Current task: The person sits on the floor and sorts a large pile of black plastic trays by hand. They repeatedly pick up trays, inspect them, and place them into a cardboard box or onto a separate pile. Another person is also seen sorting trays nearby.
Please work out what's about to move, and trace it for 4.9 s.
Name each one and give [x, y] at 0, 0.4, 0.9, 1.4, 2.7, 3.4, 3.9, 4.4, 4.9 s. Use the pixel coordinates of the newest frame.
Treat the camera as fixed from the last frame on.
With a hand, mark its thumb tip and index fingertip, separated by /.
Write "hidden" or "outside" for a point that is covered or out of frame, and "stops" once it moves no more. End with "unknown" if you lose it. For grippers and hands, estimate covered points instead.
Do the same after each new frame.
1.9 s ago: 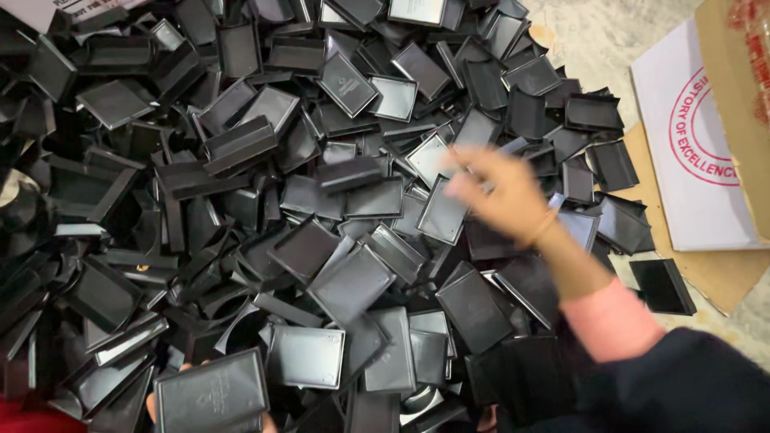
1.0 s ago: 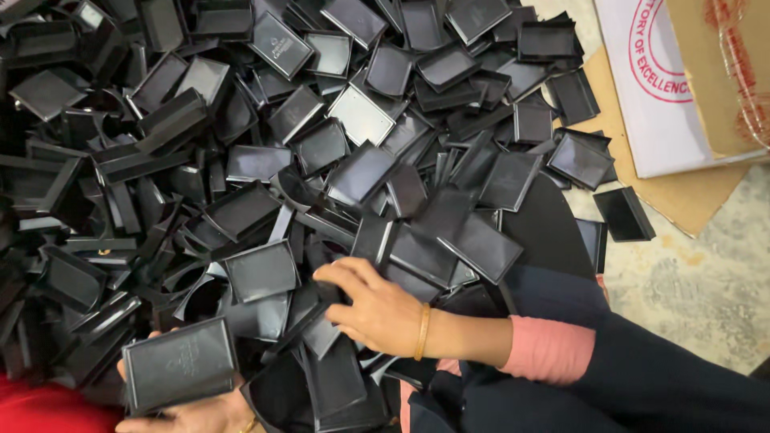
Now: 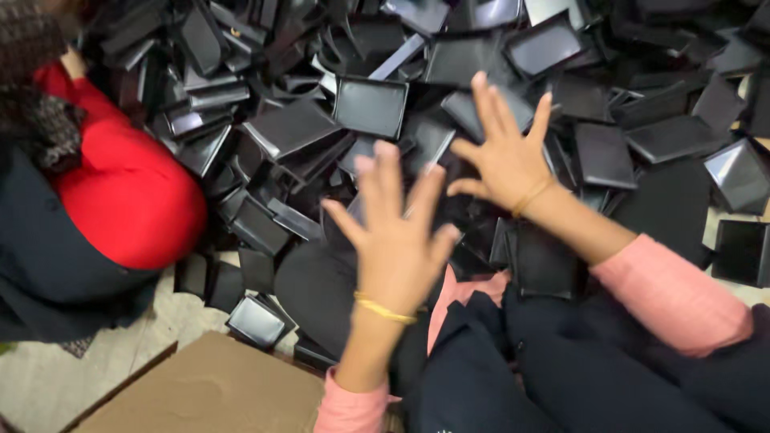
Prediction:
left hand: [439, 233]/[420, 171] [432, 209]/[424, 136] [354, 146]/[333, 134] [426, 234]/[422, 182] [347, 129]/[312, 97] [455, 228]/[466, 174] [400, 125]/[420, 64] [474, 34]/[475, 7] [564, 169]/[587, 116]
right hand: [452, 195]/[454, 149] [476, 98]/[519, 53] [509, 112]/[545, 52] [456, 267]/[419, 208] [574, 102]/[612, 65] [507, 217]/[555, 138] unknown

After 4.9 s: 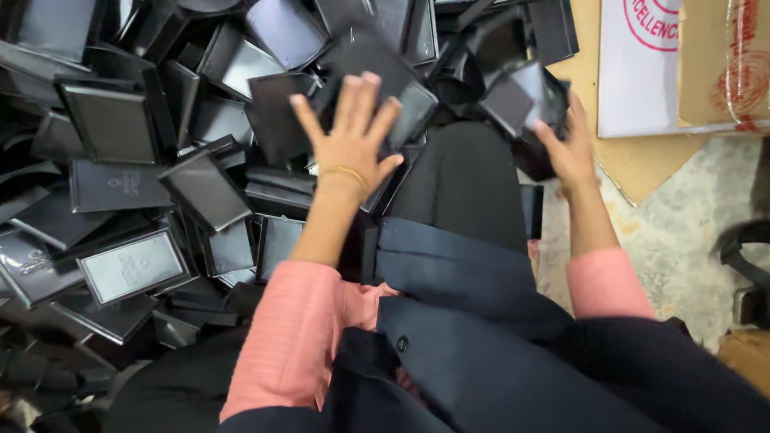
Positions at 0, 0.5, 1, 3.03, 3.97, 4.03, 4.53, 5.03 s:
handful of black plastic trays: [527, 111] [431, 36] [36, 36] hidden hidden hidden hidden hidden
left hand: [395, 161]/[390, 102] [326, 107]/[305, 35] [45, 112]/outside unknown
right hand: [535, 125]/[572, 93] [386, 6]/outside outside [225, 57]/[193, 24] [334, 250]/[292, 263] [328, 236]/[285, 252] [278, 120]/[250, 98] unknown

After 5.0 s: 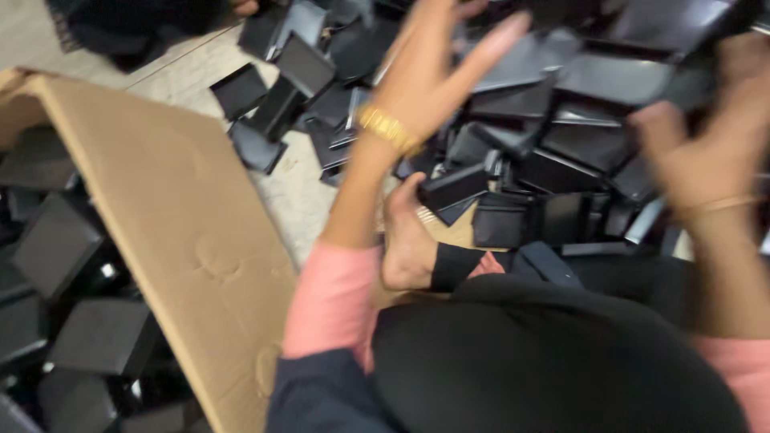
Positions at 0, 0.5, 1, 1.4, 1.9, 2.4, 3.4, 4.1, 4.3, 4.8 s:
small black plastic tray: [356, 242] [349, 235] [404, 128] hidden hidden hidden hidden hidden hidden hidden
black plastic tray: hidden hidden hidden hidden hidden hidden hidden [691, 259] [615, 247] [573, 184]
ribbed black plastic tray: hidden hidden hidden hidden hidden hidden hidden hidden [450, 113] [522, 153]
left hand: [488, 76]/[471, 16] [337, 238]/[326, 212] [402, 103]/[396, 96] [570, 98]/[575, 77] [597, 74]/[600, 47] [441, 54]/[422, 34] [450, 115]/[455, 102] [476, 93]/[474, 81] [490, 145]/[502, 124] [513, 170]/[524, 128]

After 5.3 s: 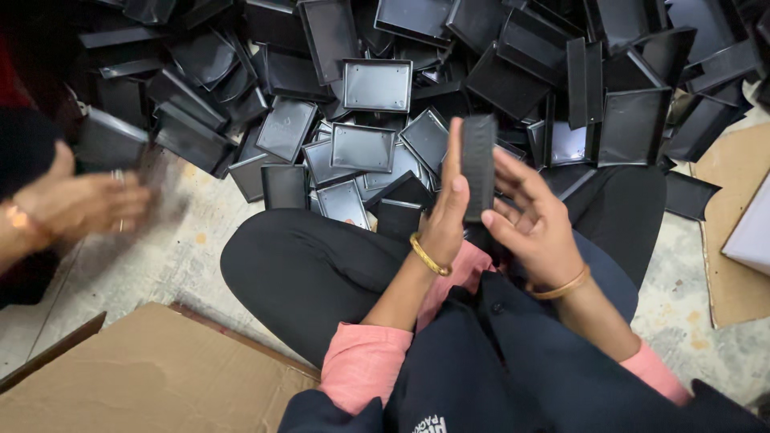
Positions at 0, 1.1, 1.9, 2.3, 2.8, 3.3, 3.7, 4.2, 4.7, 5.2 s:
ribbed black plastic tray: hidden [442, 210] [493, 237] hidden hidden hidden hidden hidden hidden hidden
black plastic tray: hidden [580, 189] [501, 225] hidden hidden hidden hidden hidden hidden hidden
ribbed black plastic tray: hidden hidden hidden hidden hidden hidden [470, 144] [459, 122] [453, 127] [455, 149]
black plastic tray: hidden hidden hidden hidden hidden [567, 122] [529, 120] [485, 119] [463, 125] [461, 136]
left hand: [468, 177]/[458, 121] [406, 156]/[443, 136] [487, 189]/[444, 207] outside/[148, 408] [371, 180]/[371, 171] [411, 124]/[409, 127] [471, 123]/[474, 100] [447, 90]/[435, 75] [441, 66]/[436, 45] [443, 97]/[414, 118]
right hand: [489, 217]/[500, 156] [585, 233]/[604, 157] [517, 260]/[516, 223] [550, 168]/[541, 140] [486, 162]/[498, 135] [550, 133]/[563, 125] [525, 116]/[515, 103] [477, 116]/[488, 79] [463, 133]/[474, 90] [469, 167]/[473, 140]

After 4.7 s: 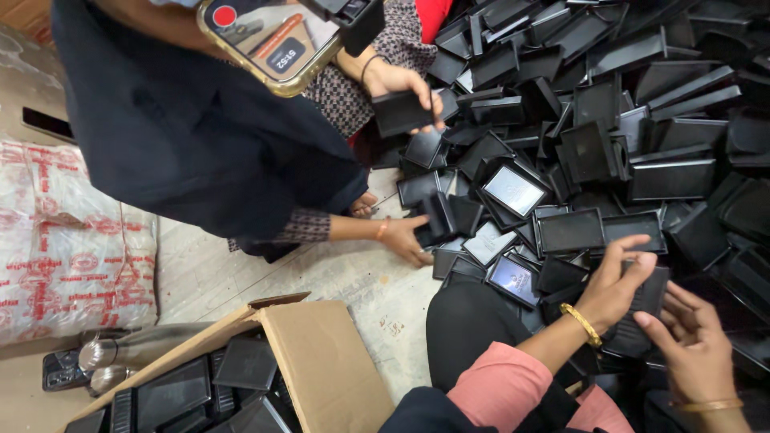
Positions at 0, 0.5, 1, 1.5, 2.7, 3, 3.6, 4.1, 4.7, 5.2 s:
ribbed black plastic tray: [635, 312] [635, 331] hidden hidden hidden hidden hidden hidden hidden hidden
left hand: [646, 261]/[645, 243] [644, 285]/[605, 288] [356, 348]/[374, 332] [580, 231]/[594, 198] [545, 211]/[525, 174] [547, 221]/[529, 186] [675, 312]/[702, 279] [664, 332]/[691, 319] [661, 332]/[683, 320] [471, 186]/[462, 192]
right hand: [643, 322]/[667, 291] [642, 354]/[653, 332] [729, 367]/[725, 347] [696, 281]/[688, 248] [607, 276]/[613, 226] [637, 338]/[619, 292] [628, 225]/[631, 183] [720, 179]/[768, 143] [753, 201]/outside [573, 349]/[560, 299]

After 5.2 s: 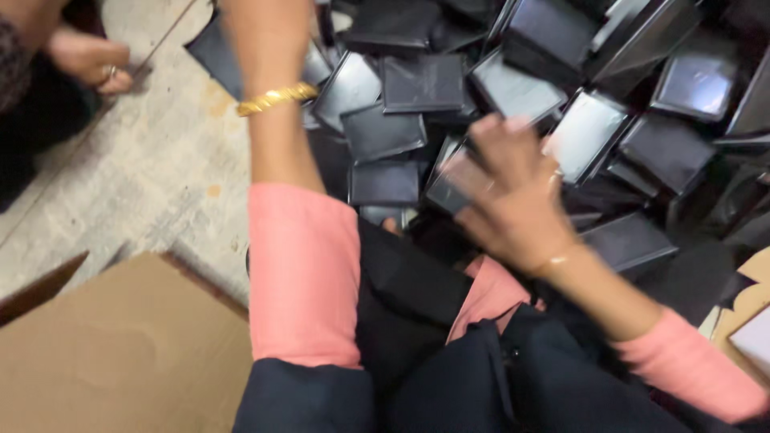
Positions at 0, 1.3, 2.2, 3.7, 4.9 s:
left hand: outside/[288, 5] [459, 35]/[440, 28] [454, 157]/[495, 94] unknown
right hand: [467, 217]/[450, 165] [481, 259]/[464, 223] unknown

